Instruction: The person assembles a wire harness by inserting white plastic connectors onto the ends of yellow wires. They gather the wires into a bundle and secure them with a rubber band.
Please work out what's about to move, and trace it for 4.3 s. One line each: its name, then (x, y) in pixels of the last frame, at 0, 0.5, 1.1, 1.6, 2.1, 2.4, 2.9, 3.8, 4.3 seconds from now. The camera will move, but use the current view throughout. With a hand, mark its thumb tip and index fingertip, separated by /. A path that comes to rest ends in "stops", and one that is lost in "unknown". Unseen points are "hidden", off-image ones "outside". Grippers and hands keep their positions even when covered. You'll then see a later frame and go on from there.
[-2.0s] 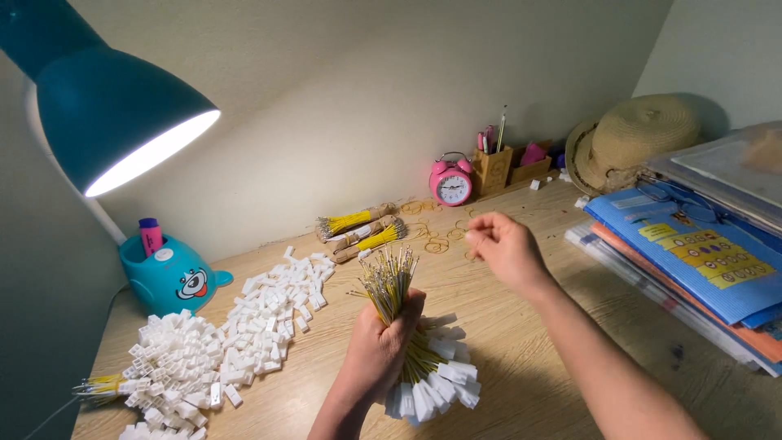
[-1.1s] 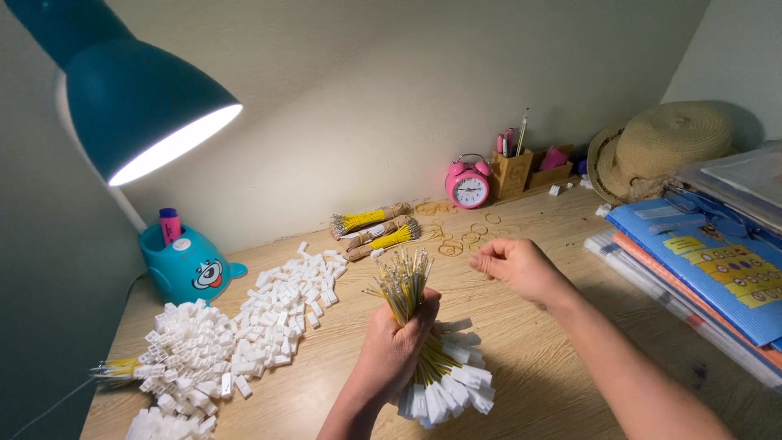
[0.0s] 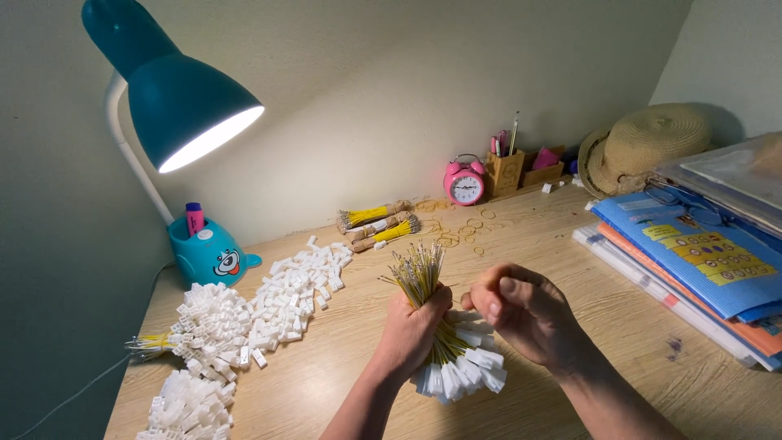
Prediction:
bundle of yellow wires with white connectors: (439, 328) (456, 354) (466, 374) (473, 381) (465, 410) (471, 387) (467, 362) (429, 327) (439, 324)
thin yellow rubber band: (467, 297) (528, 264) (483, 284) (475, 294) (480, 344) (468, 351) (459, 303) (430, 315) (423, 286)
left hand: (446, 297)/(432, 316) (477, 308)/(478, 327) (477, 333)/(511, 318) (497, 344)/(524, 337) (498, 378)/(487, 379) (508, 373)/(473, 365) (492, 340)/(475, 343) (450, 292)/(450, 304) (449, 299)/(438, 289)
right hand: (505, 288)/(484, 287) (518, 302)/(504, 257) (473, 336)/(464, 266) (481, 359)/(453, 289) (459, 366)/(430, 341) (469, 349)/(479, 343) (448, 261)/(467, 296) (521, 365)/(493, 367) (490, 243)/(451, 241)

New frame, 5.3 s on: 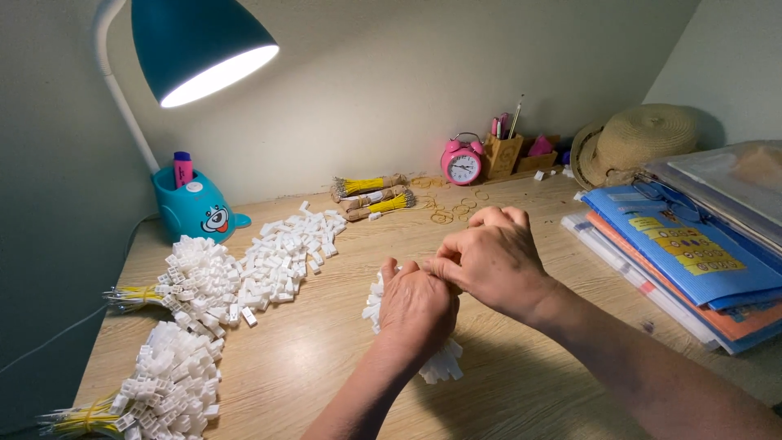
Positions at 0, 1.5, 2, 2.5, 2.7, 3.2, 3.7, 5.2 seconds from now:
bundle of yellow wires with white connectors: (422, 315) (447, 312) (421, 295) (417, 288) (417, 292) (410, 286) (425, 281) (437, 278)
thin yellow rubber band: hidden (462, 292) (431, 268) (420, 261) (423, 261) (436, 266) (465, 204) (423, 248)
left hand: (446, 289)/(441, 284) (469, 298)/(470, 274) (443, 274)/(437, 252) (433, 267)/(430, 245) (429, 254)/(437, 244) (428, 254)/(421, 247) (443, 238)/(439, 253) (438, 257)/(431, 245)
right hand: (429, 264)/(443, 267) (510, 308)/(505, 332) (508, 309)/(500, 304) (486, 272)/(467, 266) (469, 261)/(452, 261) (493, 299)/(476, 301) (471, 219)/(439, 188) (446, 244)/(421, 215)

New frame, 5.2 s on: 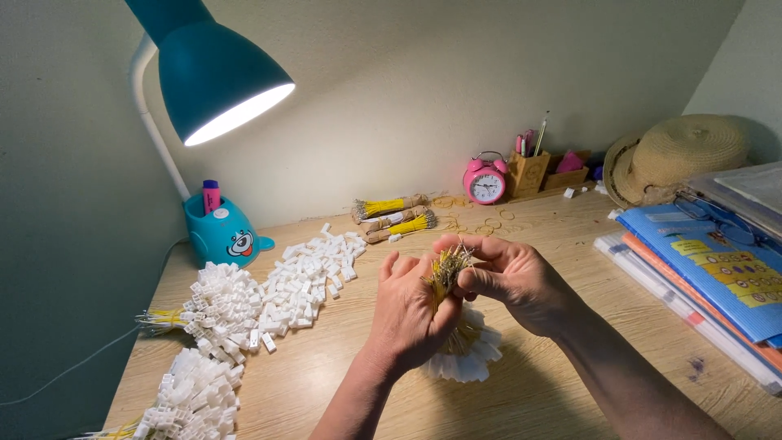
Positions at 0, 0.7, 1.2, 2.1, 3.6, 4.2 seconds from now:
bundle of yellow wires with white connectors: (455, 312) (438, 309) (437, 311) (451, 297) (440, 290) (381, 326)
thin yellow rubber band: (440, 280) (462, 267) (444, 278) hidden (432, 274) (344, 304)
left hand: (456, 289)/(449, 275) (450, 300)/(454, 253) (450, 303)/(443, 280) (473, 297)/(461, 246) (442, 277)/(440, 253) (342, 319)/(329, 279)
right hand: (463, 278)/(438, 245) (452, 295)/(442, 259) (433, 294)/(434, 272) (471, 262)/(463, 257) (499, 295)/(475, 320) (433, 290)/(415, 259)

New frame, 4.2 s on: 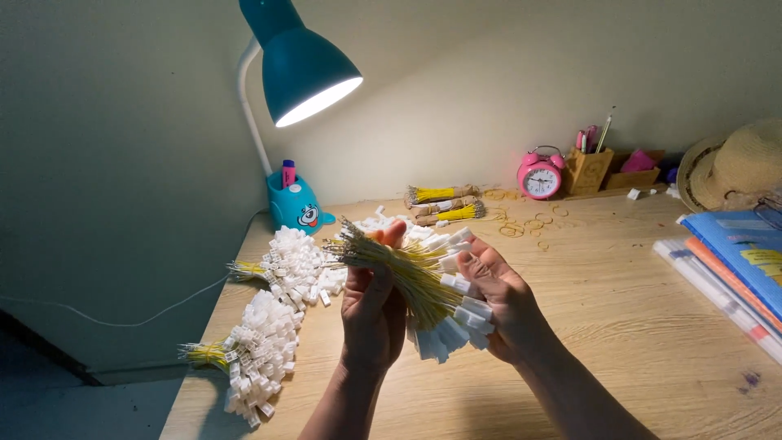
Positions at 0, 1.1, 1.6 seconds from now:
bundle of yellow wires with white connectors: (418, 281) (420, 293) (421, 305)
thin yellow rubber band: (390, 259) (390, 293) (384, 297)
left hand: (387, 268)/(379, 235) (401, 282)/(408, 266) (391, 282)/(410, 271)
right hand: (466, 257)/(455, 233) (450, 315)/(456, 291) (460, 292)/(453, 263)

